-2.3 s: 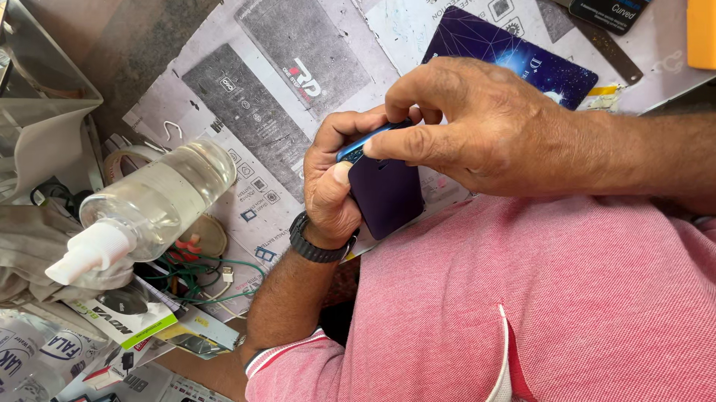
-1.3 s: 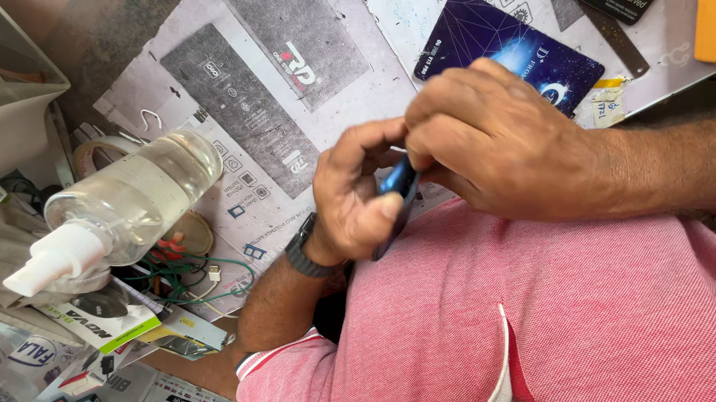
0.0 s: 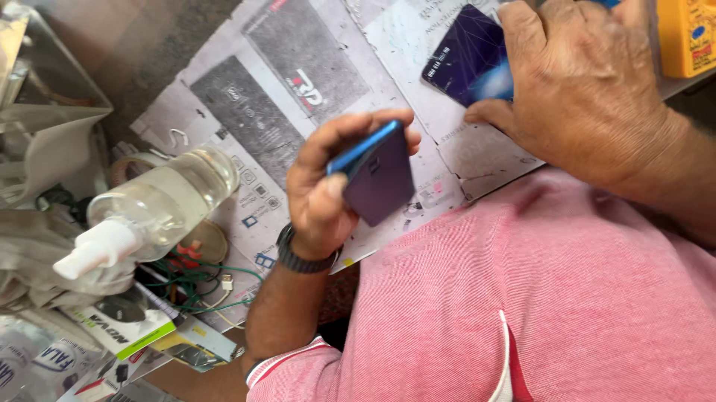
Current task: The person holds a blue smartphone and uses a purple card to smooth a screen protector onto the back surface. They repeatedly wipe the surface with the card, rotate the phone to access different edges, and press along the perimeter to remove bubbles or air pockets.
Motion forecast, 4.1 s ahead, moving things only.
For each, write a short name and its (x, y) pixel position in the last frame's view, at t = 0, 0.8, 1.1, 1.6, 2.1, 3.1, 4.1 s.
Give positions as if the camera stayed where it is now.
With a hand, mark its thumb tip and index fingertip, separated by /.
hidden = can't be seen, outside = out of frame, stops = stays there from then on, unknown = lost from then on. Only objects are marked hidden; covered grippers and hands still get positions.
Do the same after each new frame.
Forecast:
blue smartphone: (377, 174) (381, 168) (380, 176) (386, 181) (386, 181) (387, 179) (405, 182)
purple galaxy-print card: (492, 67) (501, 78) (493, 83) (423, 101) (402, 108) (395, 113) (475, 122)
left hand: (344, 185)/(368, 134) (336, 150)/(373, 117) (342, 156)/(378, 120) (353, 156)/(389, 129) (353, 159)/(390, 128) (355, 157)/(392, 120) (360, 145)/(402, 130)
right hand: (476, 117)/(513, 23) (488, 105)/(508, 42) (479, 94)/(476, 71) (429, 126)/(422, 94) (409, 135)/(419, 102) (404, 132)/(422, 94) (445, 143)/(430, 107)

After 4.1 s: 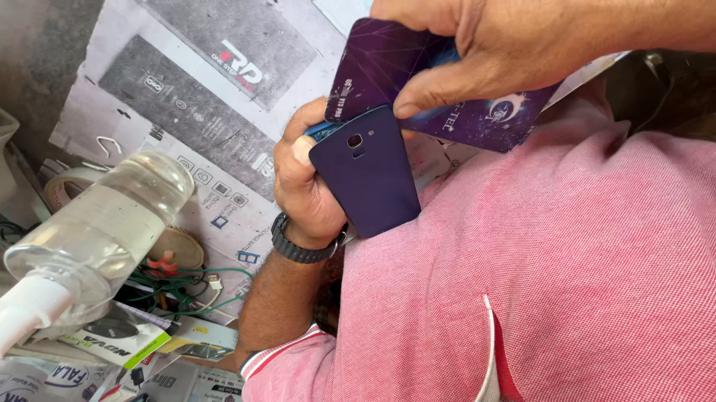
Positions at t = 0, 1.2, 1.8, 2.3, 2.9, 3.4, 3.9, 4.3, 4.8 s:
purple galaxy-print card: (442, 85) (434, 109) (443, 116) (446, 104) (459, 114) (457, 124) (465, 117) (471, 141) (493, 136)
left hand: (303, 140)/(357, 105) (306, 150)/(347, 130) (308, 149)/(350, 125) (298, 144)/(346, 123) (300, 143)/(321, 123) (376, 149)/(332, 110) (385, 155)/(341, 125) (384, 155)/(342, 125) (372, 143)/(336, 123)
right hand: (409, 117)/(387, 68) (408, 132)/(400, 92) (422, 130)/(427, 95) (416, 128)/(403, 91) (415, 123)/(409, 79) (416, 125)/(422, 83) (417, 131)/(406, 100) (418, 137)/(412, 103) (425, 142)/(424, 120)

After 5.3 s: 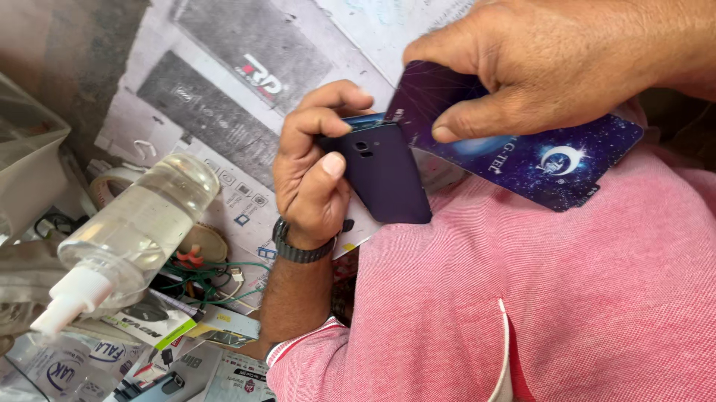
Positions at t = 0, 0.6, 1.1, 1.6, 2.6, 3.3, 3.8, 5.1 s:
blue smartphone: (383, 173) (373, 175) (378, 180) (376, 183) (377, 184) (373, 182) (375, 181) (365, 190)
purple galaxy-print card: (512, 134) (522, 110) (538, 106) (523, 120) (520, 145) (493, 133) (493, 137) (495, 146)
left hand: (340, 156)/(344, 134) (340, 153)/(345, 128) (340, 174)/(344, 125) (303, 150)/(381, 126) (297, 142)/(367, 140) (293, 141)/(361, 135) (296, 137)/(362, 133) (290, 175)/(350, 147)
right hand: (444, 143)/(431, 124) (448, 126)/(434, 116) (459, 130)/(452, 119) (449, 145)/(440, 140) (437, 147)/(427, 120) (423, 145)/(422, 107) (428, 153)/(425, 111) (432, 162)/(416, 138)

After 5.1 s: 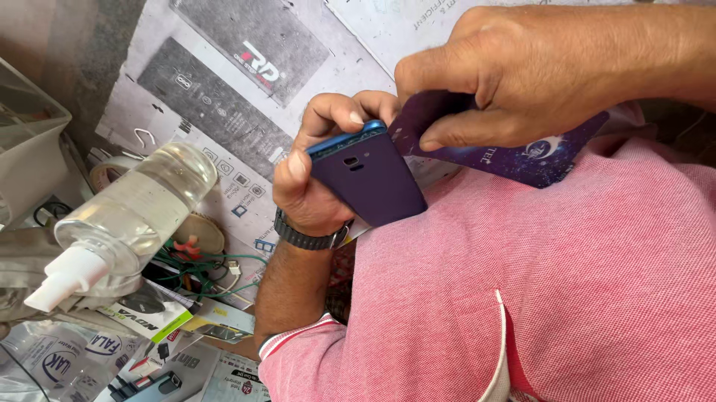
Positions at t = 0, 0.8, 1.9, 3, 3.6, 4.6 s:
blue smartphone: (368, 176) (352, 200) (349, 195) (367, 167) (367, 166) (355, 164)
purple galaxy-print card: (498, 134) (456, 155) (444, 160) (483, 132) (474, 131) (442, 117)
left hand: (293, 160)/(353, 134) (302, 239)/(351, 137) (298, 203)/(358, 146) (287, 141)/(352, 114) (293, 147)/(349, 117) (270, 141)/(322, 108)
right hand: (435, 151)/(419, 127) (443, 151)/(410, 151) (433, 166)/(409, 151) (417, 144)/(409, 105) (412, 144)/(403, 109) (415, 135)/(402, 107)

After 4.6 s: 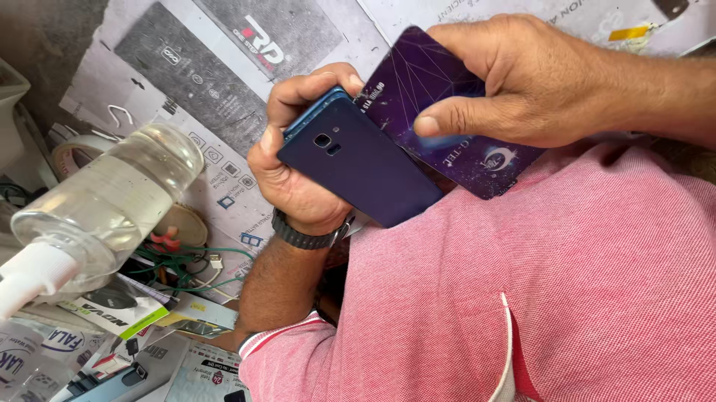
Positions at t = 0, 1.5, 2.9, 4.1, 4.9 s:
purple galaxy-print card: (453, 114) (511, 134) (514, 139) (503, 137) (517, 138)
left hand: (267, 131)/(325, 98) (283, 136)/(344, 103) (285, 142)/(343, 108) stops
right hand: (425, 132)/(411, 101) (454, 156)/(433, 138) (459, 160)/(436, 143) (451, 162)/(430, 145) (461, 158)/(439, 149)

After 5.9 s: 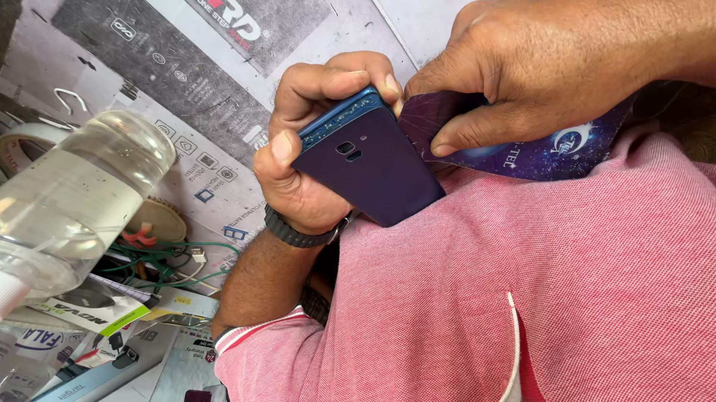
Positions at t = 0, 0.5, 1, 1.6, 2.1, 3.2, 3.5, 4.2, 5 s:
blue smartphone: (369, 160) (368, 162) (362, 171) (354, 159) (360, 161) (359, 164) (353, 162) (342, 172) (350, 167)
purple galaxy-print card: (515, 134) (501, 137) (490, 151) (496, 128) (492, 132) (479, 136) (476, 134) (467, 151) (483, 137)
left hand: (283, 141)/(353, 102) (283, 143)/(352, 103) (280, 152)/(353, 104) (267, 135)/(343, 92) (273, 137)/(348, 98) (271, 132)/(347, 90) (267, 132)/(343, 92) stops
right hand: (445, 161)/(422, 145) (439, 163)/(426, 145) (444, 171)/(413, 133) (453, 155)/(426, 130) (448, 156)/(424, 143) (438, 156)/(413, 135) (433, 155)/(407, 131) (441, 162)/(435, 130) (437, 159)/(406, 139)

